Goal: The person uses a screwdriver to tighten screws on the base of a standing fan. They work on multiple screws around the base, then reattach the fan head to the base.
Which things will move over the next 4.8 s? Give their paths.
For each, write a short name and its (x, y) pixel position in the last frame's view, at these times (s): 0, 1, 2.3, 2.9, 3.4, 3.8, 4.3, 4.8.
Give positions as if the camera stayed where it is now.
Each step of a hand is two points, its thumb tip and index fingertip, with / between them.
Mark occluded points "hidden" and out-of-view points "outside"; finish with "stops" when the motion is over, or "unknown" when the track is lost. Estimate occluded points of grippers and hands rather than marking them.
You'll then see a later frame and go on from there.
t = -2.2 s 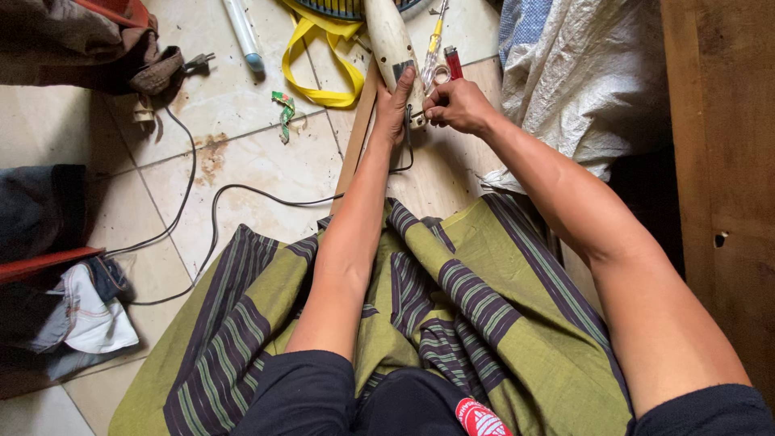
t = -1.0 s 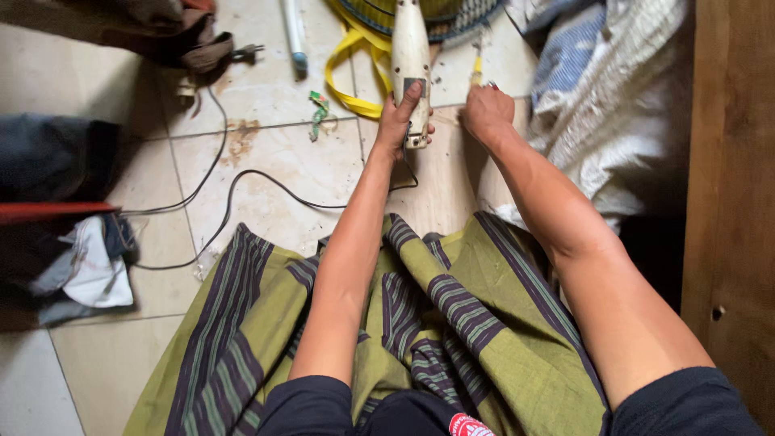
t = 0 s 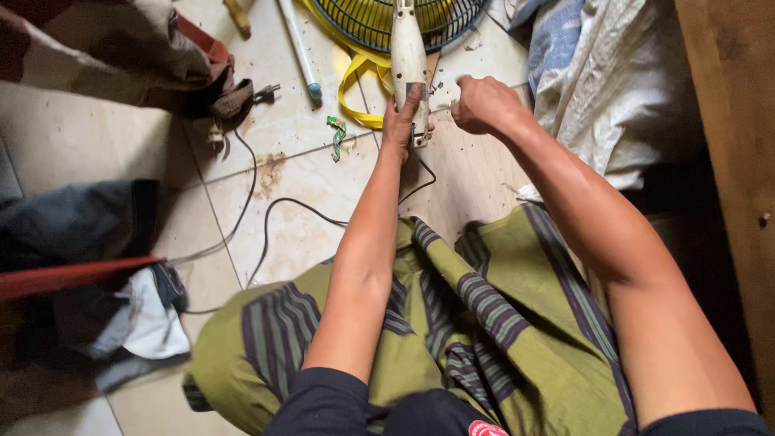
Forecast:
electric fan with cream stand: (408, 53) (409, 65) (409, 71) (407, 67) (407, 64) (404, 63) stops
clear and yellow screwdriver: (455, 107) (447, 130) (455, 129) (434, 130) (424, 132) hidden hidden hidden
left hand: (416, 87)/(417, 89) (415, 89)/(415, 93) (413, 92)/(414, 99) (410, 95)/(419, 106) (414, 97)/(420, 107) (412, 100)/(416, 108) (406, 101)/(404, 94) (403, 101)/(401, 98)
right hand: (460, 101)/(460, 84) (457, 129)/(459, 128) (473, 121)/(468, 122) (455, 128)/(445, 117) (432, 128)/(443, 119) (440, 133)/(451, 140) (426, 148)/(432, 150) (431, 137)/(428, 132)

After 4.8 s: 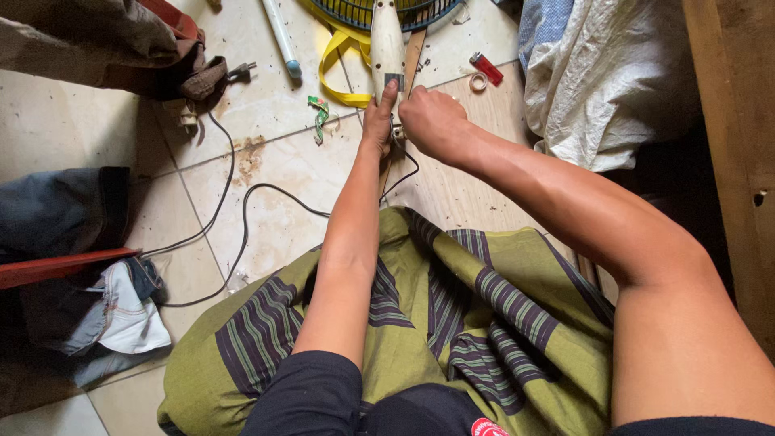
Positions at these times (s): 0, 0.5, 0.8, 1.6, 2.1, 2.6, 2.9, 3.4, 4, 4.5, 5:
left hand: (392, 85)/(391, 82) (391, 85)/(391, 86) (391, 85)/(392, 82) (389, 87)/(392, 87) (391, 87)/(393, 88) (392, 87)/(394, 86) (395, 87)/(395, 86) (392, 87)/(393, 86) (392, 87)/(393, 87) (395, 93)/(397, 93) (390, 98)/(401, 94)
right hand: (420, 123)/(418, 117) (421, 139)/(422, 129) (409, 133)/(413, 134) (412, 129)/(414, 125) (407, 130)/(410, 126) (412, 125)/(416, 125) (419, 126)/(419, 120) (420, 128)/(421, 129) (415, 129)/(421, 132) (426, 129)/(422, 121) (426, 114)/(427, 116)

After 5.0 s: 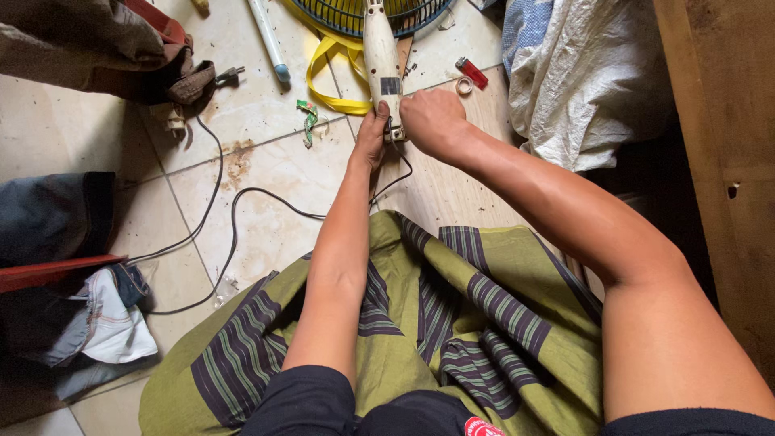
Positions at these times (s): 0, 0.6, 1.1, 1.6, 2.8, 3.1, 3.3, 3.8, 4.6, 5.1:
right hand: (418, 118)/(419, 120) (415, 121)/(417, 119) (408, 132)/(412, 132) (402, 126)/(407, 127) (419, 127)/(420, 126) (414, 135)/(414, 132) (415, 141)/(422, 144) (432, 142)/(433, 136) (426, 133)/(425, 130) (411, 137)/(417, 145)

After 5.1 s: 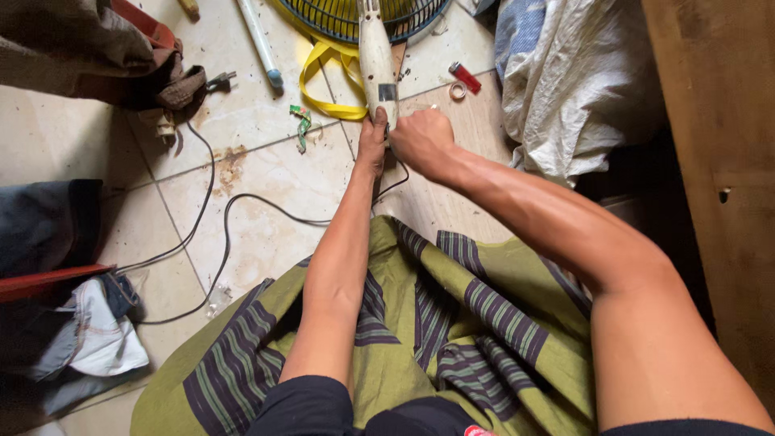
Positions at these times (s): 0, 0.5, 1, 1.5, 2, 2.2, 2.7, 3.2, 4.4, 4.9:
clear and yellow screwdriver: hidden hidden (428, 104) (428, 124) (429, 139) stops
left hand: (379, 110)/(382, 104) (387, 112)/(391, 108) (373, 105)/(387, 107) (368, 105)/(387, 112) (368, 105)/(387, 110) (366, 105)/(387, 109) (373, 127)/(380, 100) (375, 127)/(383, 108) (382, 126)/(381, 122) (380, 126)/(381, 122)
right hand: (406, 142)/(413, 149) (430, 138)/(423, 133) (440, 117)/(443, 113) (431, 122)/(426, 113) (425, 117)/(420, 110) (409, 94)/(413, 88) (411, 75)/(405, 73) (413, 85)/(416, 82) (395, 130)/(397, 128) (387, 132)/(389, 125)

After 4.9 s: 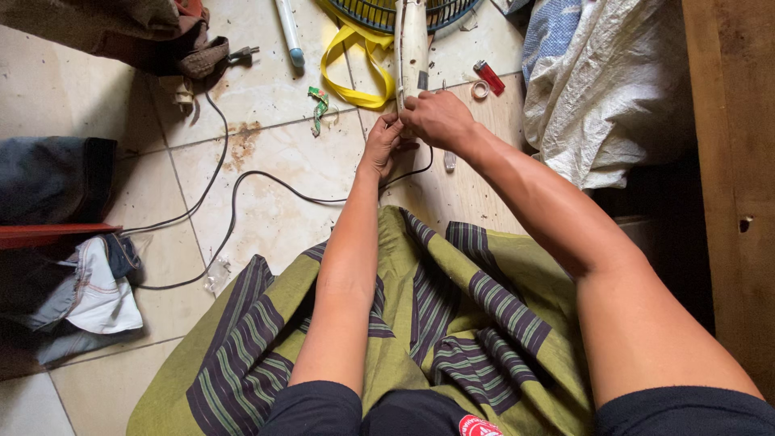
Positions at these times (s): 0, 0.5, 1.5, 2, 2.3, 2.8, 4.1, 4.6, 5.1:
clear and yellow screwdriver: (449, 151) (444, 121) (448, 98) (425, 116) (426, 119) (425, 120) (425, 120) (419, 124) (420, 125)
right hand: (410, 127)/(412, 120) (449, 113)/(451, 116) (451, 78)/(472, 78) (431, 109)/(434, 96) (435, 114)/(438, 98) (436, 118)/(438, 103) (441, 113)/(444, 109) (433, 113)/(431, 105) (433, 104)/(433, 94)

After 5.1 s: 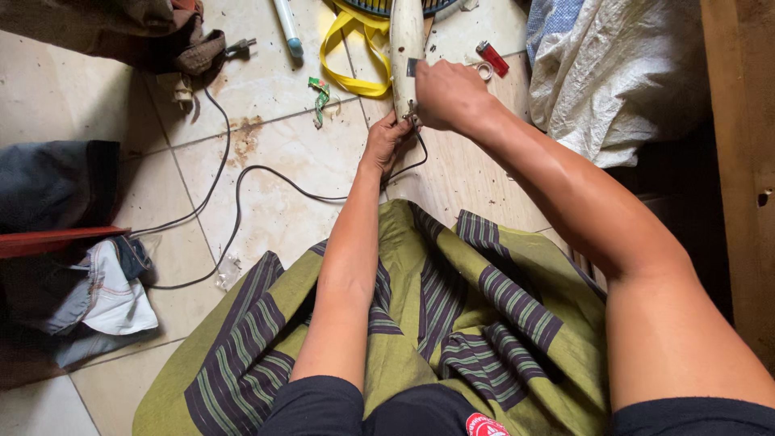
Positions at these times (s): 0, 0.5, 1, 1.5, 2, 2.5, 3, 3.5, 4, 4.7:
right hand: (431, 91)/(430, 81) (432, 113)/(440, 109) (421, 114)/(423, 114) (416, 111)/(421, 102) (426, 103)/(426, 100) (422, 101)/(425, 99) (423, 109)/(427, 111) (440, 105)/(436, 104) (435, 113)/(431, 92) (424, 103)/(428, 103)

